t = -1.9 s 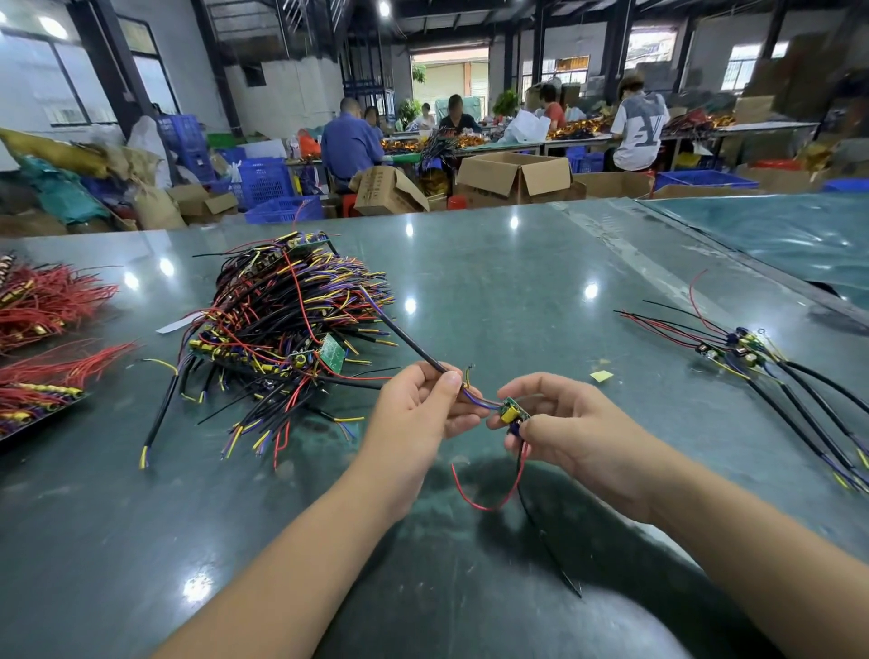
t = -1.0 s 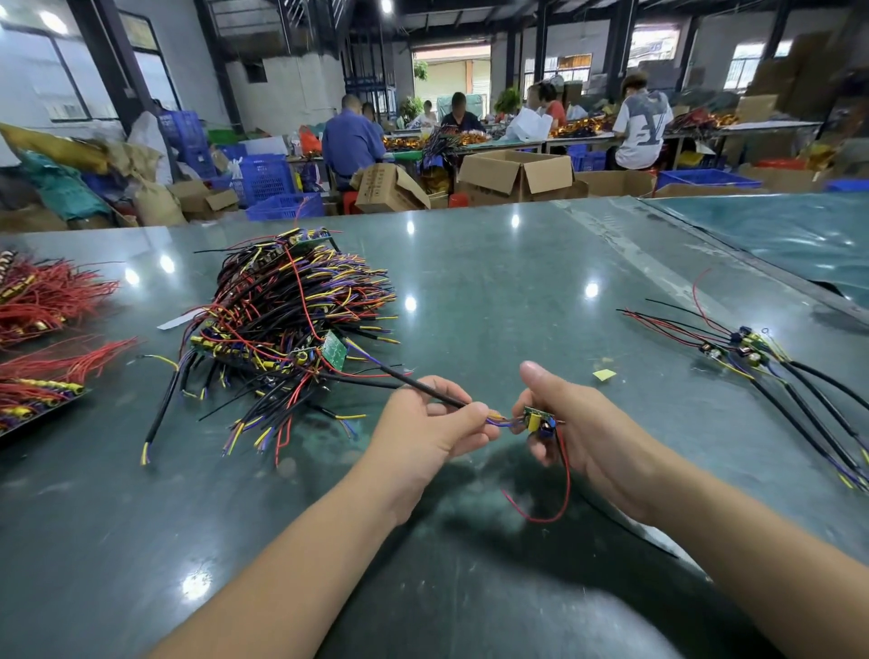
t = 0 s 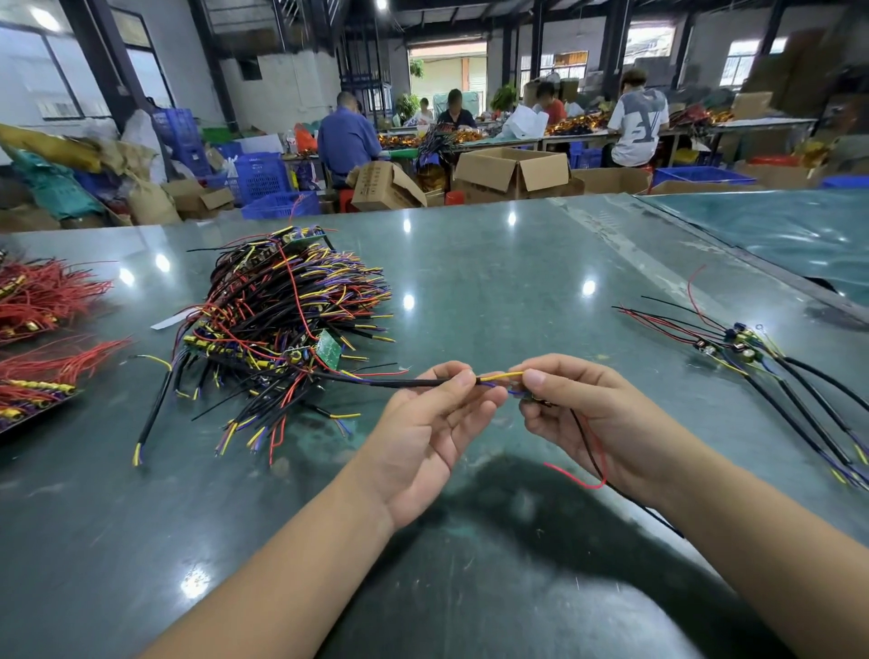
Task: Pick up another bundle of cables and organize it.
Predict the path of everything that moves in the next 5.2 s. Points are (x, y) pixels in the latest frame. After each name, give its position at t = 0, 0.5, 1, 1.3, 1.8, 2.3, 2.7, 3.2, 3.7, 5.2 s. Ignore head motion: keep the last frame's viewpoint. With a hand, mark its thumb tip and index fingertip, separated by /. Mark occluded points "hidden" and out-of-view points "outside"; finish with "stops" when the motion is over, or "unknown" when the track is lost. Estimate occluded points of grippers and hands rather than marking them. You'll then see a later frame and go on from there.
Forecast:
small circuit board with black cable and red and black leads: (524, 386) (519, 397) (524, 396) (514, 392) (513, 387) (494, 390) (481, 381) (470, 379) (445, 385) (438, 385)
left hand: (471, 378)/(469, 372) (487, 401)/(480, 384) (483, 395)/(483, 383) (481, 395)/(482, 384) (480, 391)/(487, 377) (474, 376)/(486, 376) (475, 383)/(473, 373) (458, 371)/(456, 370) (439, 370)/(436, 371) (439, 371)/(441, 374)
right hand: (529, 383)/(510, 381) (517, 394)/(508, 393) (526, 389)/(502, 385) (523, 390)/(508, 373) (527, 388)/(508, 386) (502, 414)/(493, 386) (504, 413)/(500, 413) (542, 393)/(546, 406) (548, 399)/(543, 416) (560, 365)/(569, 384)

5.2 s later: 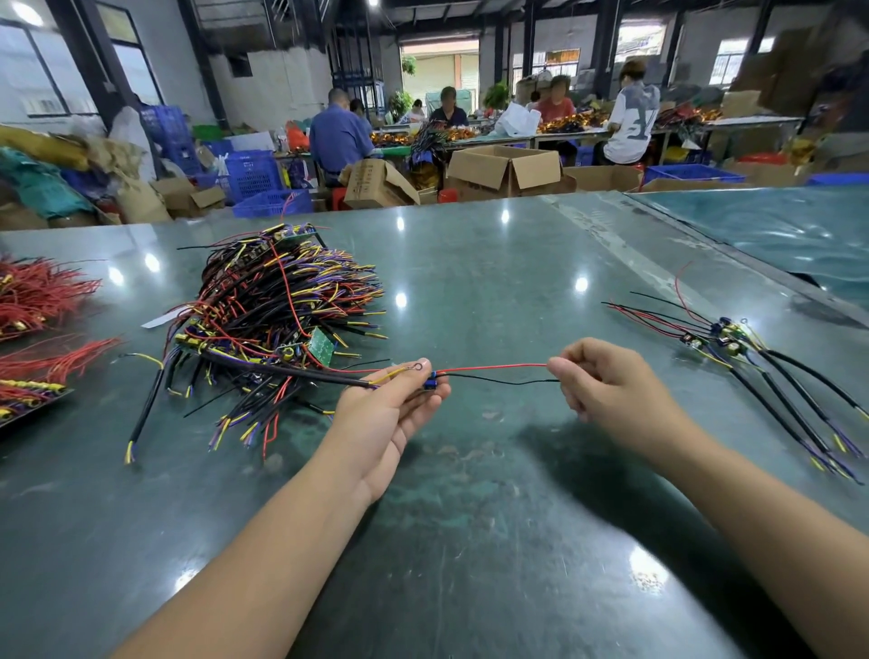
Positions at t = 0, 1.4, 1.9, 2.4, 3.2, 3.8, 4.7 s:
small circuit board with black cable and red and black leads: (429, 380) (460, 377) (469, 379) (459, 375) (452, 373) (511, 371) (673, 337)
left hand: (430, 366)/(432, 369) (449, 367)/(456, 366) (453, 373)/(459, 368) (446, 368)/(450, 368) (431, 358)/(443, 367) (496, 394)/(508, 366) (488, 415)/(504, 391)
right hand: (550, 359)/(558, 378) (546, 333)/(507, 336) (587, 324)/(535, 341) (589, 316)/(548, 333) (606, 306)/(555, 334) (515, 360)/(483, 371) (661, 326)/(657, 326)

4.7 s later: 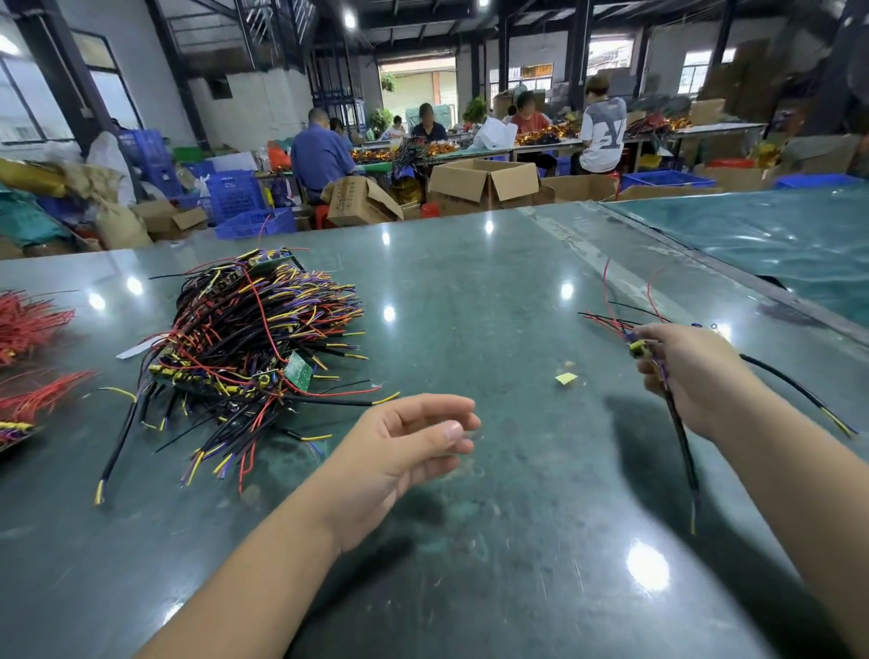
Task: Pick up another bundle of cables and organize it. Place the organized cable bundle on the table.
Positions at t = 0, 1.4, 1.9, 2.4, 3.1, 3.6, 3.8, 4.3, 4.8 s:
small circuit board with black cable and red and black leads: (639, 348) (664, 356) stops
small circuit board with black cable and red and black leads: hidden (267, 389) (292, 370) (440, 393) (454, 412) (474, 419) (474, 413) (460, 415) (458, 432)
left hand: (463, 434)/(478, 409) (247, 383)/(277, 353) (280, 347)/(252, 330) (427, 385)/(408, 354) (460, 425)/(463, 396) (487, 417)/(476, 403) (465, 403)/(479, 405) (416, 387)/(425, 378) (368, 363)/(370, 365)
right hand: (633, 334)/(629, 335) (554, 396)/(536, 398) (489, 413)/(474, 419) (467, 389)/(446, 388) (479, 389)/(474, 386) (460, 428)/(490, 426) (460, 423)/(499, 427) (452, 428)/(494, 425) (453, 448)/(499, 439)

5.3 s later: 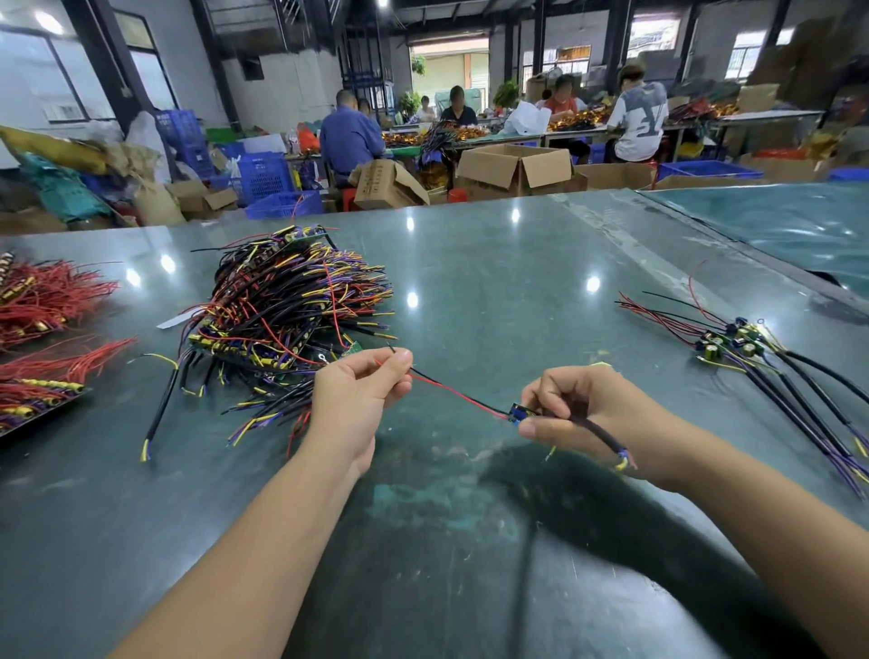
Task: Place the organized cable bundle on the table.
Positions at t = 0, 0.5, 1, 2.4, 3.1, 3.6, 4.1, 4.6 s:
small circuit board with black cable and red and black leads: (521, 413) (551, 402) (559, 398) (514, 402) (482, 383) (479, 381) (455, 387) (445, 375)
left hand: (405, 355)/(405, 357) (414, 359)/(414, 363) (419, 362)/(412, 377) (503, 398)/(514, 384) (475, 379)/(480, 364) (468, 374)/(480, 367) (489, 377)/(464, 382) (468, 372)/(476, 360)
right hand: (519, 429)/(565, 418) (548, 419)/(595, 409) (556, 415)/(601, 402) (504, 419)/(550, 410) (522, 376)/(527, 374) (525, 368)/(533, 378) (498, 385)/(510, 396) (536, 364)/(529, 363)

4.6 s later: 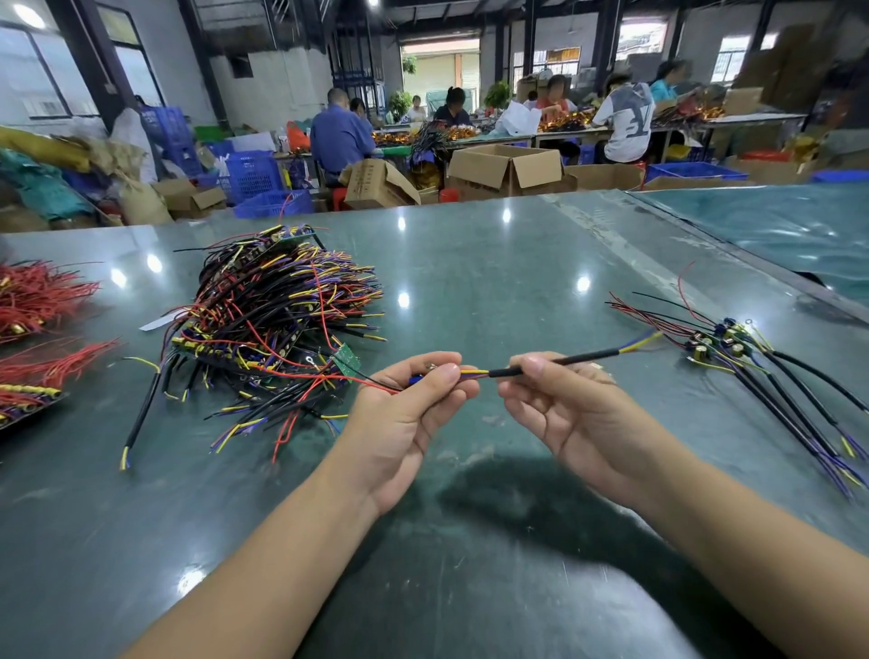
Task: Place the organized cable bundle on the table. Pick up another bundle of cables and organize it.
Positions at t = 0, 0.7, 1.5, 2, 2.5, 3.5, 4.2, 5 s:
small circuit board with black cable and red and black leads: (434, 378) (419, 359) (423, 368) (405, 377) (440, 384) (712, 352) stops
green circuit board strip with bundle of cables: (345, 360) (345, 360) (345, 360) (345, 360) (345, 360) (345, 360) (339, 359) (466, 396)
left hand: (457, 375)/(465, 363) (421, 349)/(428, 344) (426, 358)/(432, 348) (430, 366)/(427, 356) (478, 385)/(480, 372) (430, 369)/(428, 344) (333, 363)/(344, 338) (437, 368)/(448, 374)
right hand: (526, 366)/(519, 365) (598, 314)/(581, 312) (580, 324)/(573, 330) (571, 331)/(582, 291) (478, 383)/(491, 425) (719, 364)/(737, 378) (575, 366)/(579, 372) (497, 379)/(477, 402)

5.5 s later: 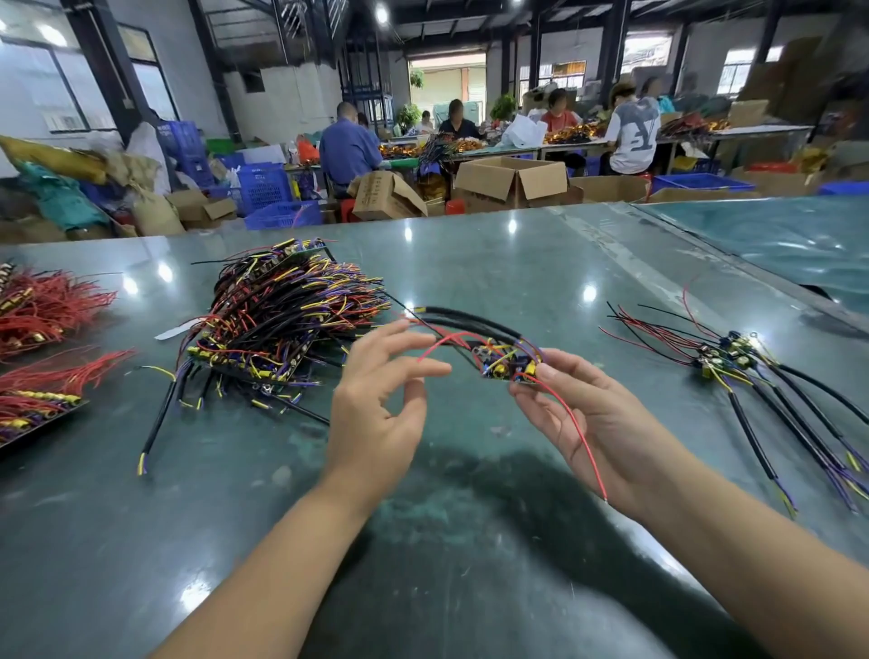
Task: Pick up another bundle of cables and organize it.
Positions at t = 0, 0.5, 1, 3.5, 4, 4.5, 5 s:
green circuit board strip with bundle of cables: (505, 361) (492, 380) (494, 406) (495, 406) (514, 400) (519, 400) (496, 412)
circuit board section with black cables and red leads: hidden hidden hidden hidden (468, 388) (308, 370) hidden
left hand: (415, 377)/(447, 367) (479, 404)/(485, 370) (492, 414)/(495, 417) (469, 417)/(475, 404) (464, 398)/(475, 373) (312, 358)/(312, 361) (356, 352)/(371, 338)
right hand: (541, 373)/(530, 355) (522, 390)/(502, 362) (491, 418)/(505, 400) (516, 406)/(494, 400) (523, 397)/(506, 381) (527, 399)/(511, 379) (507, 408)/(501, 403)

